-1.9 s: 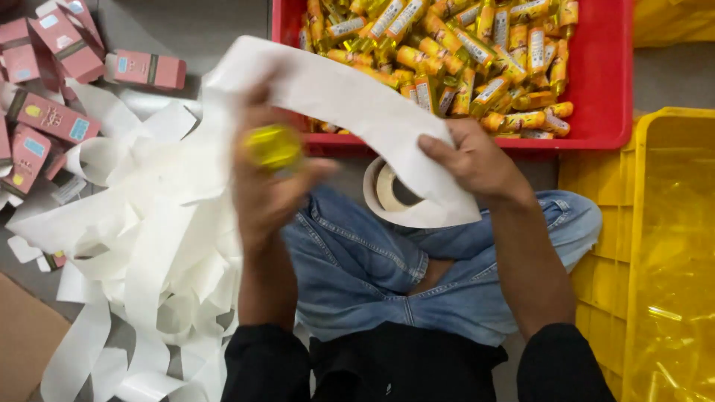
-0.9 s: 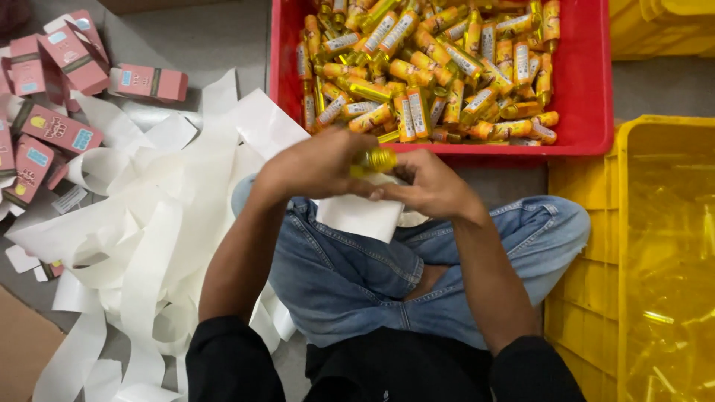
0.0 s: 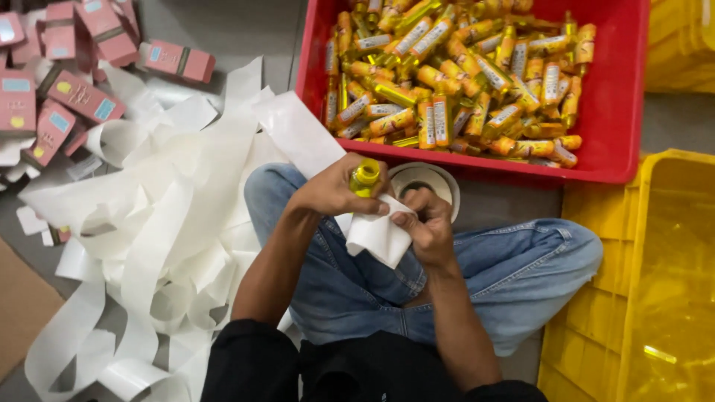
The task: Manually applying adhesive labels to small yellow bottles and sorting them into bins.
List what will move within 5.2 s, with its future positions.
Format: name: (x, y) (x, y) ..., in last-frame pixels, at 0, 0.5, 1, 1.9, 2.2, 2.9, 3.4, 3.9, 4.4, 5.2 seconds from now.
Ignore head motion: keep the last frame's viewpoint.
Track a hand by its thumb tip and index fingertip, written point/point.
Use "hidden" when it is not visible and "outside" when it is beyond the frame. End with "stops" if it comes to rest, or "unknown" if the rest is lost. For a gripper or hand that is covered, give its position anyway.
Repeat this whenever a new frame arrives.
small yellow bottle: (364, 179) (365, 170) (222, 140) (398, 127) (393, 127) (384, 128) (365, 112) (439, 175) (455, 160) (465, 167)
label roll with backing strip: (420, 197) (415, 199) (399, 208) (411, 197) (409, 199) (402, 195) (402, 203) (409, 217) stops
piece of white backing paper: (318, 156) (326, 161) (283, 167) (282, 141) stops
orange adhesive label: hidden hidden hidden (434, 165) (432, 166) (409, 183) (433, 237) (504, 198) (560, 202) (510, 196)
left hand: (389, 213)/(375, 201) (390, 204)/(377, 195) (243, 139)/(229, 139) (435, 137)/(421, 137) (427, 135)/(412, 137) (412, 145)/(402, 146) (374, 127)/(356, 120) (471, 208)/(455, 191) (460, 142)/(469, 118) (455, 153)/(495, 135)
right hand: (390, 212)/(409, 221) (395, 203)/(402, 210) (456, 189)/(451, 197) (485, 149)/(505, 144) (443, 160)/(461, 150) (423, 186)/(426, 193) (449, 229)/(476, 236) (486, 199)/(559, 142) (547, 193)/(623, 166) (506, 185)/(560, 148)

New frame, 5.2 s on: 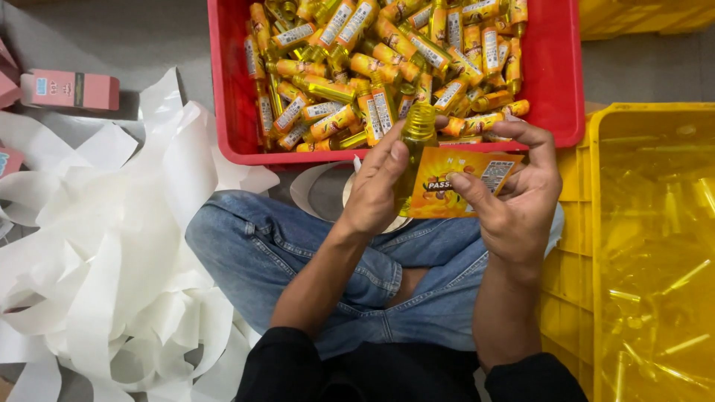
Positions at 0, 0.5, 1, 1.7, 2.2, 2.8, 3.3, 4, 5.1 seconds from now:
small yellow bottle: (412, 156) (415, 156) (411, 156) (410, 165) (404, 166) (438, 96) (535, 43) stops
orange adhesive label: (463, 184) (463, 182) (441, 182) (426, 182) (405, 180) (439, 85) hidden hidden hidden
left hand: (397, 148)/(436, 119) (403, 150)/(441, 121) (387, 141)/(429, 128) (390, 151)/(418, 133) (378, 134)/(430, 141) (381, 147)/(388, 86) (383, 151)/(397, 119) (390, 151)/(400, 128) (371, 149)/(358, 115)
right hand: (456, 174)/(505, 125) (454, 174)/(507, 123) (443, 190)/(529, 122) (438, 179)/(507, 124) (396, 183)/(460, 137) (601, 234)/(617, 231) (602, 258)/(611, 259) (653, 290)/(651, 302) (409, 178)/(413, 159)

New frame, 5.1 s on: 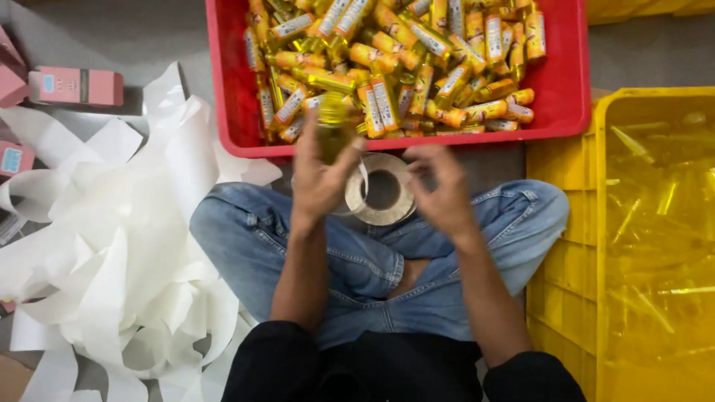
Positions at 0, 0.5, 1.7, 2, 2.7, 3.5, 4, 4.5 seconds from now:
small yellow bottle: (334, 126) (279, 142) (354, 178) (371, 158) (394, 169) (362, 153) (370, 151) (395, 154)
label roll with backing strip: (380, 190) (374, 194) (373, 220) (394, 203) (412, 200) (387, 197) (388, 203) (388, 203)
orange adhesive label: hidden hidden (375, 239) (431, 182) (449, 155) (456, 195) (448, 164) (436, 177)
left hand: (366, 148)/(352, 114) (310, 144)/(296, 116) (377, 217)/(367, 181) (403, 204)/(394, 173) (423, 195)/(411, 165) (401, 182)/(393, 154) (405, 166)/(391, 155) (383, 153)/(411, 129)
right hand: (405, 175)/(409, 157) (299, 200)/(300, 195) (390, 263)/(393, 250) (441, 205)/(462, 186) (429, 172)/(429, 174) (480, 169)/(469, 160) (434, 166)/(459, 140) (429, 176)/(457, 145)

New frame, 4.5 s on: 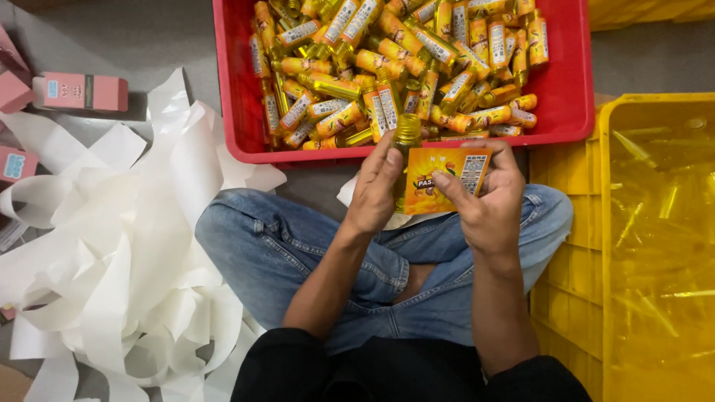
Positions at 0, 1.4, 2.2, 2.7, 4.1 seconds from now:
small yellow bottle: (403, 156) (405, 166) (389, 157) (409, 57) hidden
label roll with backing strip: (385, 210) (385, 210) (385, 210) (385, 210) (431, 204)
orange adhesive label: (445, 180) (423, 181) (389, 167) (406, 57) hidden
left hand: (392, 155)/(420, 131) (377, 149)/(410, 139) (415, 160)/(414, 143) (365, 145)/(368, 86) (442, 214)/(421, 166)
right hand: (438, 179)/(466, 148) (426, 176)/(474, 143) (427, 208)/(453, 161) (592, 218)/(598, 210) (473, 171)/(478, 172)

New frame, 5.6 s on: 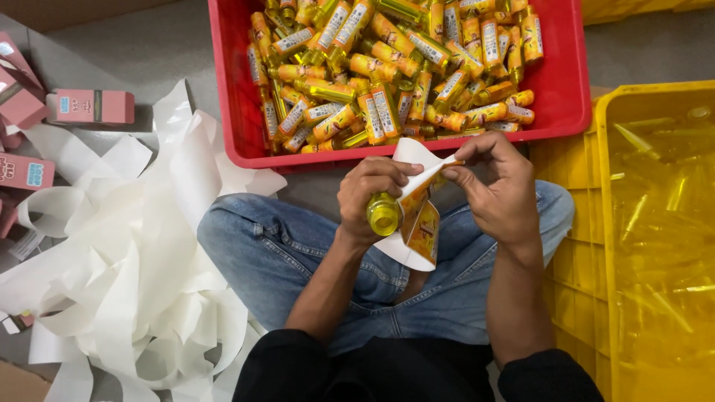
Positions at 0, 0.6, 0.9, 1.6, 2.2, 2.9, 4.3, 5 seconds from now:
small yellow bottle: (383, 212) (377, 156) (383, 172) (399, 158) (390, 163) (394, 163) (397, 161) (361, 68)
label roll with backing strip: (411, 218) (397, 200) (389, 219) (377, 222) stops
orange adhesive label: (422, 192) (534, 154) (466, 195) (460, 156) (437, 184) (439, 182) (398, 174) (352, 68)
left hand: (418, 196)/(400, 193) (387, 176)/(377, 153) (412, 206)/(409, 175) (395, 150)/(413, 135) (383, 160)/(414, 133) (381, 159)/(416, 140) (379, 142)/(417, 140) (331, 144)/(324, 90)
right hand: (436, 170)/(451, 160) (562, 140)/(586, 144) (469, 171)/(484, 102) (454, 154)/(496, 134) (424, 180)/(460, 146) (430, 178)/(467, 142) (391, 179)/(459, 132) (609, 207)/(629, 201)

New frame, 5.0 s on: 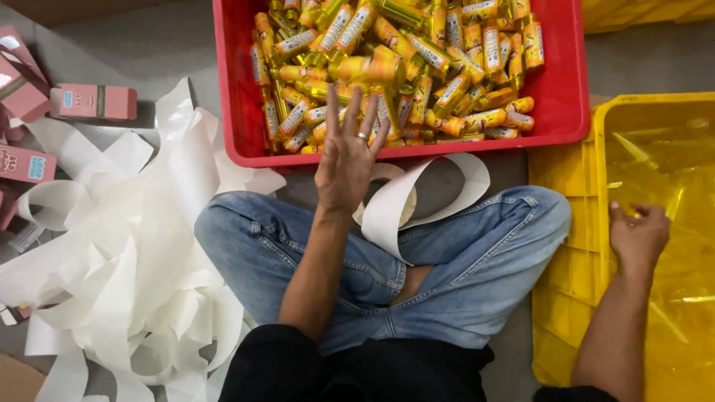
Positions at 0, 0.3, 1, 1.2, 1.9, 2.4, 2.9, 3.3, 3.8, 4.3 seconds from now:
small yellow bottle: (369, 69) (378, 35) stops
small yellow bottle: hidden hidden (604, 172) (458, 171) (438, 170) (392, 194) (388, 178) (373, 166) (367, 156) (386, 155)
label roll with backing strip: (390, 203) (390, 203) (390, 203) (390, 203) (412, 212) (408, 223) (403, 224) (392, 202) (384, 212) (384, 212)
orange adhesive label: hidden hidden hidden hidden (456, 164) (436, 188) (431, 191) (478, 185) (437, 163) (431, 181)
left hand: (337, 144)/(331, 90) (355, 148)/(373, 108) (402, 168)/(411, 136) (440, 213)/(442, 148) (432, 196)/(427, 165) (421, 185)/(407, 180) (410, 166)/(398, 165) (401, 199)/(386, 163) (413, 171)/(395, 164) (374, 152)/(407, 133)
right hand: (611, 214)/(631, 208) (600, 228)/(620, 218) (634, 181)/(674, 182) (449, 180)/(493, 151) (467, 191)/(469, 188) (448, 172)/(465, 141) (463, 167)/(469, 168) (507, 159)/(511, 143) (427, 171)/(467, 111) (417, 186)/(451, 139)

